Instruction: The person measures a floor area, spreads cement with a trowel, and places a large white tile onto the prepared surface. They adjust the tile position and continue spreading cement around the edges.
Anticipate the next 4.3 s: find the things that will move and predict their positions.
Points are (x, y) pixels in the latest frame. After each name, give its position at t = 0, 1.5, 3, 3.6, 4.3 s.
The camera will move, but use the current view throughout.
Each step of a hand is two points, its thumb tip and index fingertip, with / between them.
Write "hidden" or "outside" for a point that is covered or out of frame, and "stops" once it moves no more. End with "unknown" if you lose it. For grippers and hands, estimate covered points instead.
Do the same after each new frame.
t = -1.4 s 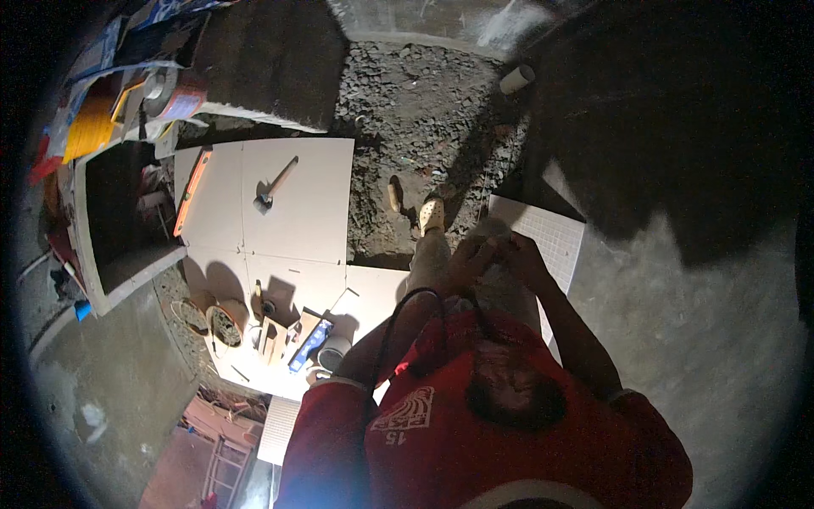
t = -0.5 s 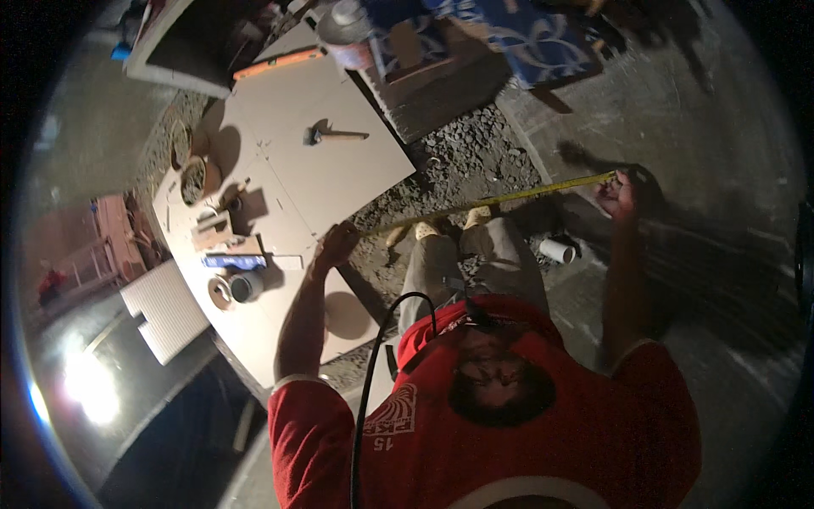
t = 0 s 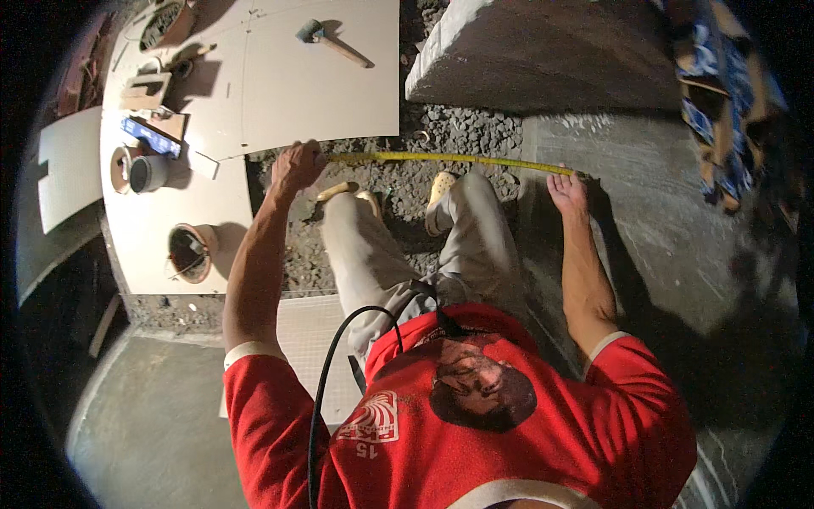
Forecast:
tape measure with red case and yellow blade: (314, 159) (355, 110) (355, 112) (355, 110) (338, 110)
left hand: (321, 156)/(314, 155) (361, 112)/(349, 104) (362, 112)/(350, 102) (361, 112)/(351, 103) (347, 108)/(350, 105)
right hand: (574, 172)/(565, 167) (499, 115)/(497, 114) (503, 115)/(500, 116) (506, 115)/(500, 115) (542, 105)/(541, 101)

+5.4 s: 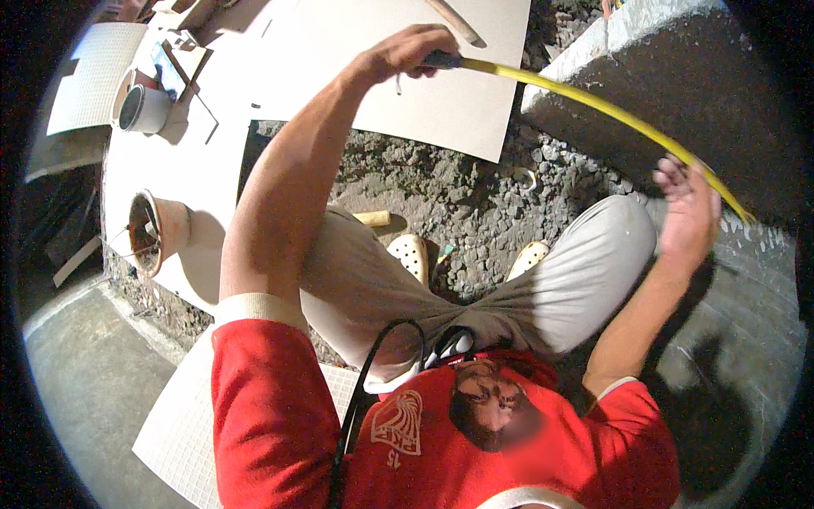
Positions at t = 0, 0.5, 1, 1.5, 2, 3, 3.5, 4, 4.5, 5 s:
tape measure with red case and yellow blade: (439, 60) (546, 132) (503, 79) (453, 64) (384, 33) (392, 47) stops
trowel with wooden handle: (360, 220) (360, 220) (360, 220) (360, 220) (360, 220) (265, 182) (343, 100) (366, 125) (375, 122) (368, 139)
left hand: (451, 45)/(455, 59) (548, 95)/(531, 100) (514, 61)/(515, 48) (439, 34)/(434, 46) (303, 151)/(303, 172) (330, 177)/(317, 180) (555, 266)/(536, 234) (508, 319)/(495, 306) (507, 323)/(494, 308) (498, 335)/(481, 315)
right hand: (697, 169)/(688, 157) (571, 119)/(559, 111) (513, 70)/(503, 60) (444, 62)/(451, 57) (385, 45)/(390, 25) (279, 185)/(286, 190) (348, 118)/(358, 114) (366, 150)/(382, 143) (373, 146)/(389, 139) (366, 168)/(378, 153)

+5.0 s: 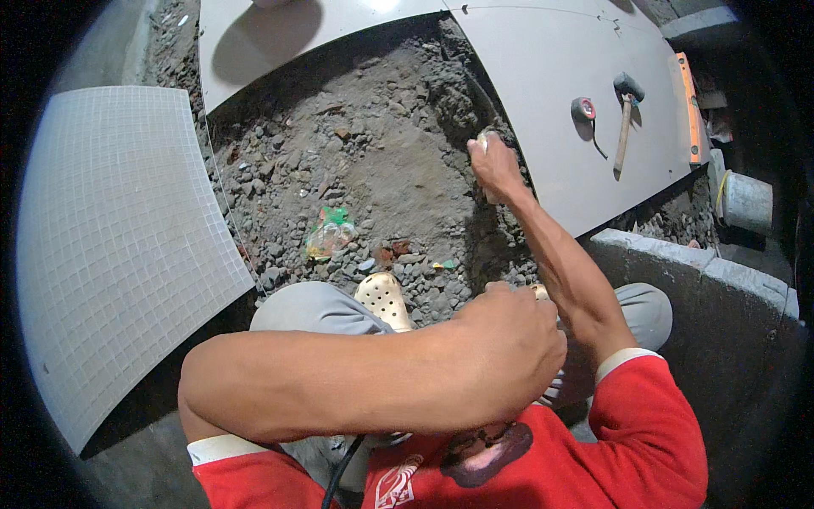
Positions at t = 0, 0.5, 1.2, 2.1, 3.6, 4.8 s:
trowel with wooden handle: (486, 129) (492, 107) (481, 85) (489, 111) (511, 194) (531, 263)
left hand: (522, 378)/(521, 349) (527, 376)/(526, 352) (532, 379)/(528, 358) (528, 385)/(525, 362) (547, 386)/(553, 365) (547, 384)/(543, 361)
right hand: (471, 143)/(485, 145) (481, 113)/(491, 123) (467, 91)/(478, 100) (473, 122)/(486, 127) (499, 204)/(511, 204) (527, 267)/(536, 261)

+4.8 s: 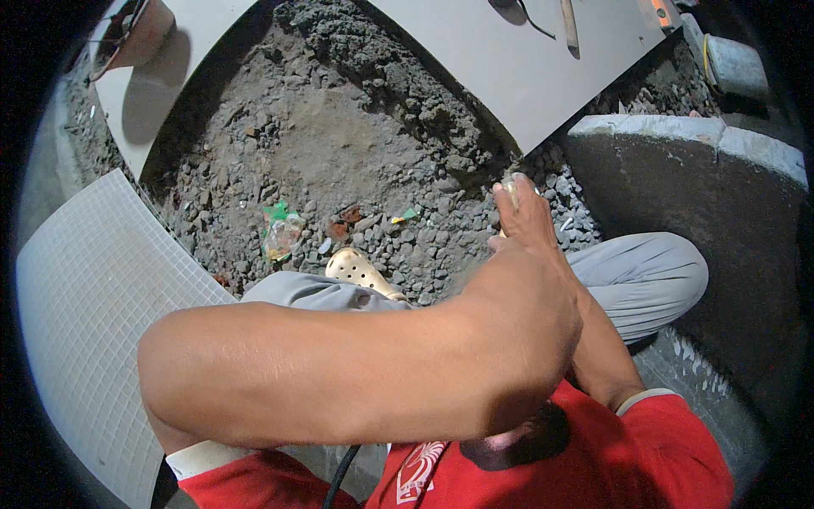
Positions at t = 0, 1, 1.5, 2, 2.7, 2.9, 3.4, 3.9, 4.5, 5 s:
trowel with wooden handle: (509, 181) (453, 122) (397, 141) (430, 133) (398, 133) (386, 126) (402, 138) (465, 237) (441, 248) (495, 248)
left hand: (529, 347)/(521, 315) (515, 321)/(504, 290) (388, 0)/(361, 5) (348, 75)/(342, 68) (357, 72)/(353, 65) (358, 73)/(353, 63) (327, 64)/(334, 51) (553, 72)/(560, 77) (521, 172)/(536, 169) (559, 97)/(559, 95)
right hand: (496, 189)/(510, 178) (438, 142)/(457, 134) (387, 151)/(384, 169) (421, 148)/(426, 163) (393, 136)/(389, 156) (384, 118)/(379, 134) (403, 143)/(391, 163) (466, 235)/(447, 253) (436, 252)/(431, 249) (496, 263)/(471, 263)

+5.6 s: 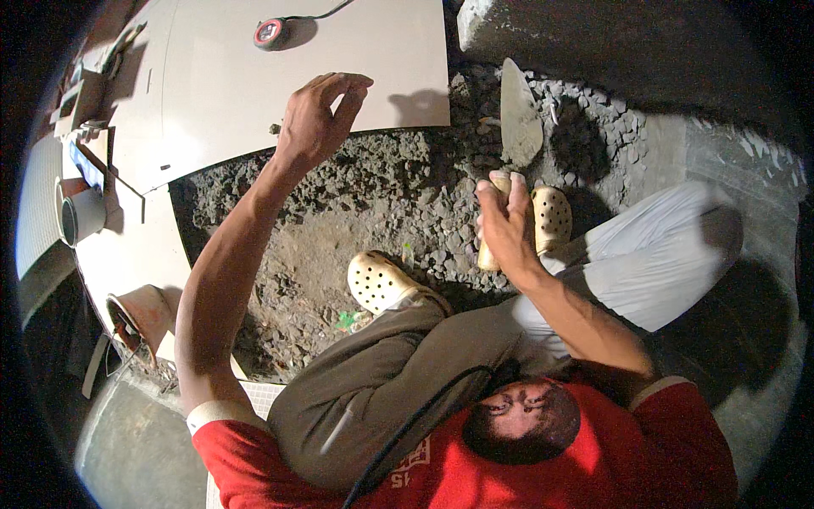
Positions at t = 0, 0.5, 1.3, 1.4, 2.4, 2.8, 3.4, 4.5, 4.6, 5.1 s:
trowel with wooden handle: (511, 165) (490, 166) (501, 147) (497, 151) (497, 163) (485, 167) (516, 158) (503, 133) (497, 125) (487, 122)
left hand: (362, 89)/(365, 81) (381, 143)/(378, 96) (376, 148)/(370, 117) (377, 150)/(370, 120) (418, 149)/(419, 139) (422, 146)/(424, 136) (426, 146)/(428, 130) (398, 138)/(409, 130) (396, 140)/(407, 133) (395, 145)/(408, 137)
right hand: (475, 191)/(493, 176) (495, 165)/(478, 187) (504, 145)/(506, 171) (499, 148)/(502, 174) (500, 161)/(501, 185) (488, 160)/(484, 185) (523, 147)/(517, 174) (505, 126)/(503, 149) (496, 118)/(496, 141) (489, 113)/(493, 137)

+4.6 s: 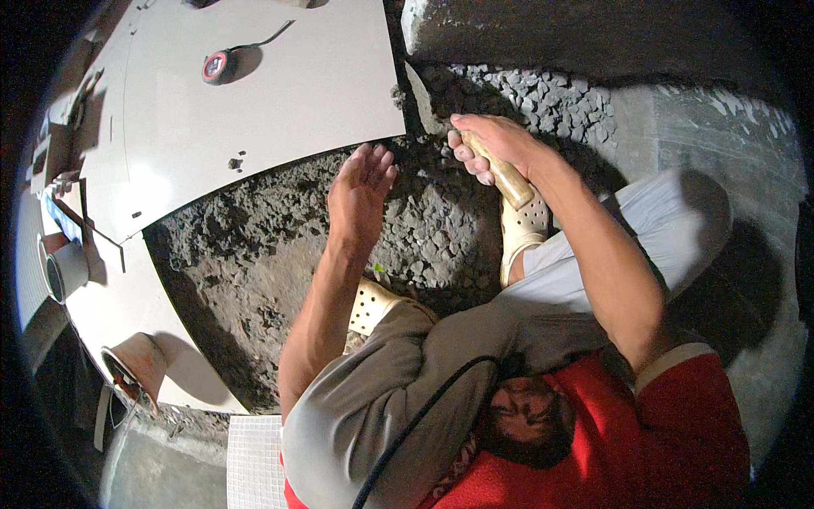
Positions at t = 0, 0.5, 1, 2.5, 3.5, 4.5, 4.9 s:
trowel with wooden handle: (454, 126) (443, 124) (448, 105) (438, 74) (459, 162) (488, 130) (470, 143)
left hand: (354, 156)/(366, 147) (354, 162)/(368, 151) (351, 164)/(364, 152) (342, 168)/(354, 156) (381, 153)/(384, 136) (327, 210)/(329, 190) (326, 209)/(329, 190)
right hand: (453, 119)/(456, 142) (444, 115)/(452, 139) (448, 95)/(449, 119) (433, 65)/(441, 86) (459, 153)/(461, 176) (524, 164)/(518, 135) (484, 176)/(498, 147)

